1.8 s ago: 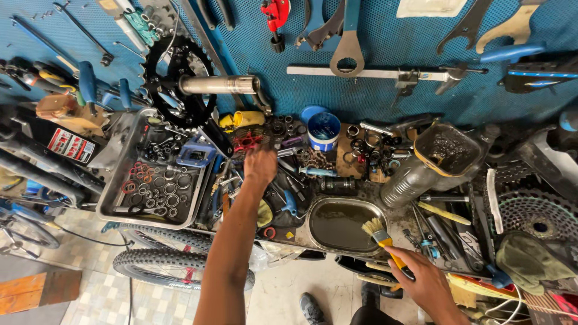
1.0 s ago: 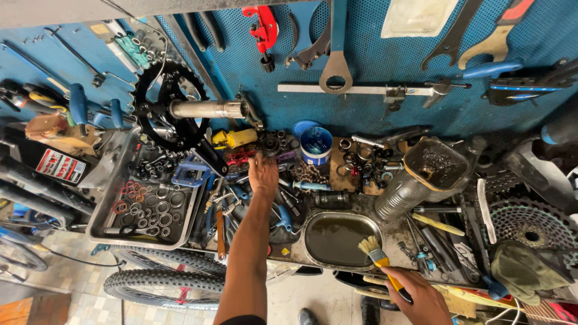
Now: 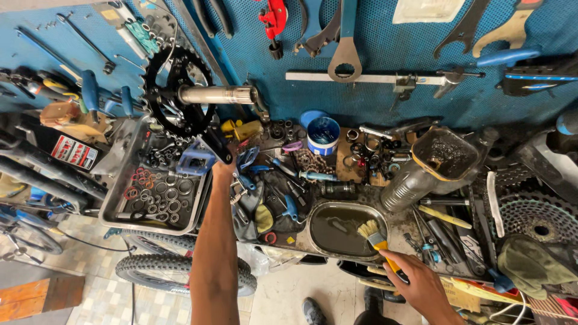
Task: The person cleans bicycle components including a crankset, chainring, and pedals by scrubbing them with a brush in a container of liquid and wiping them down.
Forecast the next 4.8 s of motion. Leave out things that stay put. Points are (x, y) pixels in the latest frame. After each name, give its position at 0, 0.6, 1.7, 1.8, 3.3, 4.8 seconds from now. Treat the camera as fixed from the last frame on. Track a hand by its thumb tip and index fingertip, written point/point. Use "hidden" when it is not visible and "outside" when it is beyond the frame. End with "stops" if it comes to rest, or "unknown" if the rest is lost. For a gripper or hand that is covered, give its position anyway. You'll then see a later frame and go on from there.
yellow-handled cleaning brush: (380, 245) (380, 243) (375, 239) (374, 239) (387, 244) (364, 237)
black crank arm with blue pedal: (246, 157) (205, 155) (243, 263) (240, 266) (328, 260) (327, 257)
left hand: (238, 151)/(231, 138) (205, 130)/(208, 130) (231, 252)/(243, 241) (233, 265)/(245, 255) (327, 300)/(322, 274) (321, 273)/(318, 262)
right hand: (385, 267)/(382, 249) (386, 265)/(379, 247) (380, 262)/(376, 245) (379, 261)/(375, 244) (384, 248)/(391, 242) (361, 246)/(357, 233)

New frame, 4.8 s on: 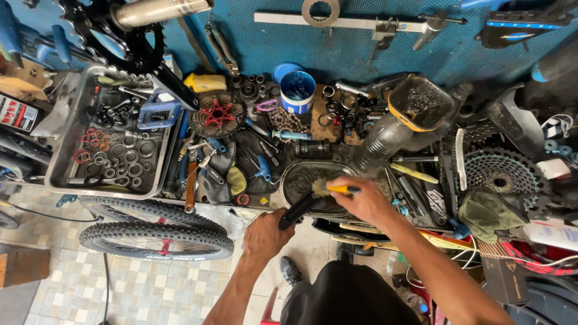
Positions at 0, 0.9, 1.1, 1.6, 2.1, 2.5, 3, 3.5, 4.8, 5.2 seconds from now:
yellow-handled cleaning brush: (335, 189) (337, 188) (338, 186) (352, 183) (343, 180) (337, 188) (336, 193) (346, 182) (322, 195) (335, 184)
left hand: (292, 226)/(289, 216) (289, 220)/(283, 214) (290, 222)/(281, 214) (286, 224)/(279, 215) (282, 226)/(276, 206) (282, 224)/(275, 205) (279, 224)/(274, 207) (282, 227)/(274, 215) (293, 220)/(281, 213) (284, 225)/(280, 205)
right hand: (332, 197)/(328, 185) (335, 195)/(331, 186) (337, 191)/(334, 183) (345, 190)/(345, 180) (340, 174)/(342, 181) (328, 187)/(334, 192) (328, 194)/(335, 195) (337, 180)/(344, 186) (315, 197)/(322, 192) (325, 183)/(332, 189)

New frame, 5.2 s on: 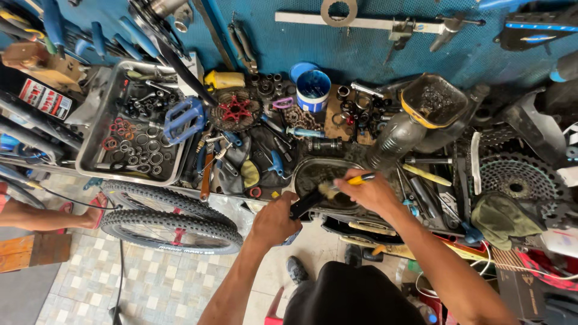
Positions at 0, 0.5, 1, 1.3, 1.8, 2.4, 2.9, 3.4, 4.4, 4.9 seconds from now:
yellow-handled cleaning brush: (348, 182) (362, 188) (352, 188) (346, 187) (335, 187) (334, 198) (349, 197) (347, 185) (368, 183) (362, 180)
black crank arm with blue pedal: (304, 204) (301, 204) (286, 203) (277, 203) (259, 202) (310, 167) (302, 166) (275, 199) (297, 212) (320, 221)
left hand: (295, 220)/(292, 200) (300, 222)/(285, 191) (316, 200)/(301, 183) (295, 201)/(279, 188) (258, 184)/(248, 178) (301, 141)/(302, 141) (298, 140)/(295, 139) (268, 200)/(256, 209) (285, 225)/(288, 231) (317, 254)/(307, 235)
right hand: (337, 181)/(344, 188) (356, 193)/(356, 185) (307, 162)/(311, 168) (303, 167)/(305, 171) (325, 189)/(325, 182) (329, 203)/(332, 193) (339, 205)/(339, 194) (346, 180)/(343, 184) (361, 185)/(359, 175) (360, 179)/(361, 182)

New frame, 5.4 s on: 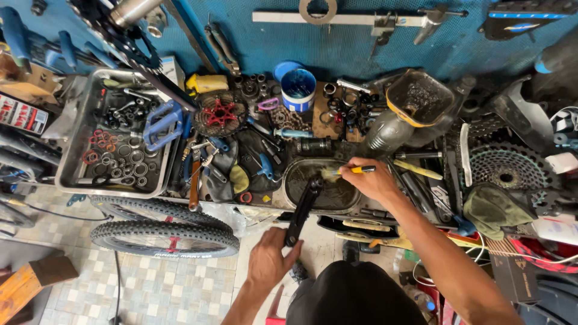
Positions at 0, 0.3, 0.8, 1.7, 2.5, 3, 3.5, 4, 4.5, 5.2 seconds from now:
yellow-handled cleaning brush: (349, 171) (337, 178) (337, 172) (326, 168) (353, 183) (334, 167) (331, 174) (328, 190) (334, 183) (350, 173)
black crank arm with blue pedal: (303, 211) (291, 212) (289, 205) (285, 202) (288, 203) (286, 207) (292, 208) (299, 202) (303, 197) (282, 210)
left hand: (298, 243)/(287, 237) (286, 229)/(274, 229) (281, 223)/(267, 224) (275, 218)/(268, 215) (276, 223)/(267, 221) (278, 226)/(268, 225) (289, 225)/(273, 223) (303, 214)/(285, 208) (307, 214)/(287, 214) (253, 211)/(271, 229)
right hand: (340, 172)/(345, 174) (334, 176)/(335, 179) (329, 175)/(332, 173) (316, 177)/(326, 171) (347, 187)/(347, 180) (327, 164)/(331, 173) (318, 176)/(328, 182) (320, 199)/(321, 189) (325, 191)/(327, 184) (348, 172)/(349, 175)

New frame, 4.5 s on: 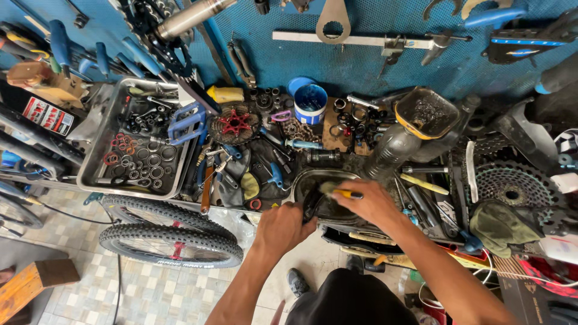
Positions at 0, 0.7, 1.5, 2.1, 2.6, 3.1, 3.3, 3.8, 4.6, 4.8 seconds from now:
yellow-handled cleaning brush: (341, 192) (357, 185) (344, 191) (357, 201) (354, 194) (344, 197) (355, 187) (353, 191) (365, 198) (367, 199)
black crank arm with blue pedal: (312, 204) (290, 218) (291, 216) (297, 214) (297, 216) (293, 215) (295, 217) (303, 217) (302, 201) (322, 192)
left hand: (315, 220)/(295, 220) (262, 217)/(278, 235) (264, 221)/(282, 237) (272, 219)/(284, 234) (278, 218)/(288, 234) (276, 219)/(284, 236) (286, 226)/(284, 233) (298, 229)/(285, 232) (294, 221)/(281, 220) (302, 224)/(288, 215)
right hand: (333, 199)/(335, 193) (356, 183)/(356, 187) (334, 192)/(337, 195) (350, 202)/(352, 196) (344, 199)/(343, 198) (342, 196)/(343, 197) (347, 189)/(347, 185) (344, 193)/(345, 186) (359, 203)/(358, 195) (361, 203)/(360, 193)

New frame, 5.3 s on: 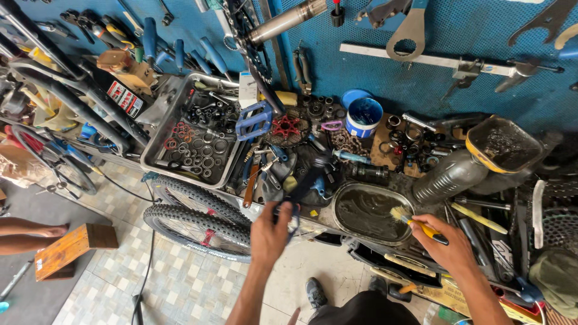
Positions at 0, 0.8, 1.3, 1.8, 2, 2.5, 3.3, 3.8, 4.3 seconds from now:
black crank arm with blue pedal: (303, 186) (241, 173) (255, 171) (256, 166) stops
light blue grease syringe: (351, 157) (351, 157) (351, 157) (351, 157) (360, 157) (307, 140) (327, 97) (322, 100) (322, 100)
small metal sprocket: hidden hidden hidden hidden hidden (347, 153) (347, 153) (349, 153) (360, 182)
left hand: (288, 205)/(282, 206) (256, 175)/(241, 178) (273, 176)/(257, 172) (334, 160)/(338, 153) (341, 157)/(348, 148) (312, 151)/(305, 155) (335, 111)/(332, 118) (346, 152)/(350, 139) (361, 179)/(363, 172)
right hand: (413, 228)/(414, 218) (413, 231)/(414, 219) (413, 231)/(415, 220) (408, 233)/(409, 222) (410, 238)/(412, 226) (408, 237)/(410, 226) (414, 239)/(414, 227) stops

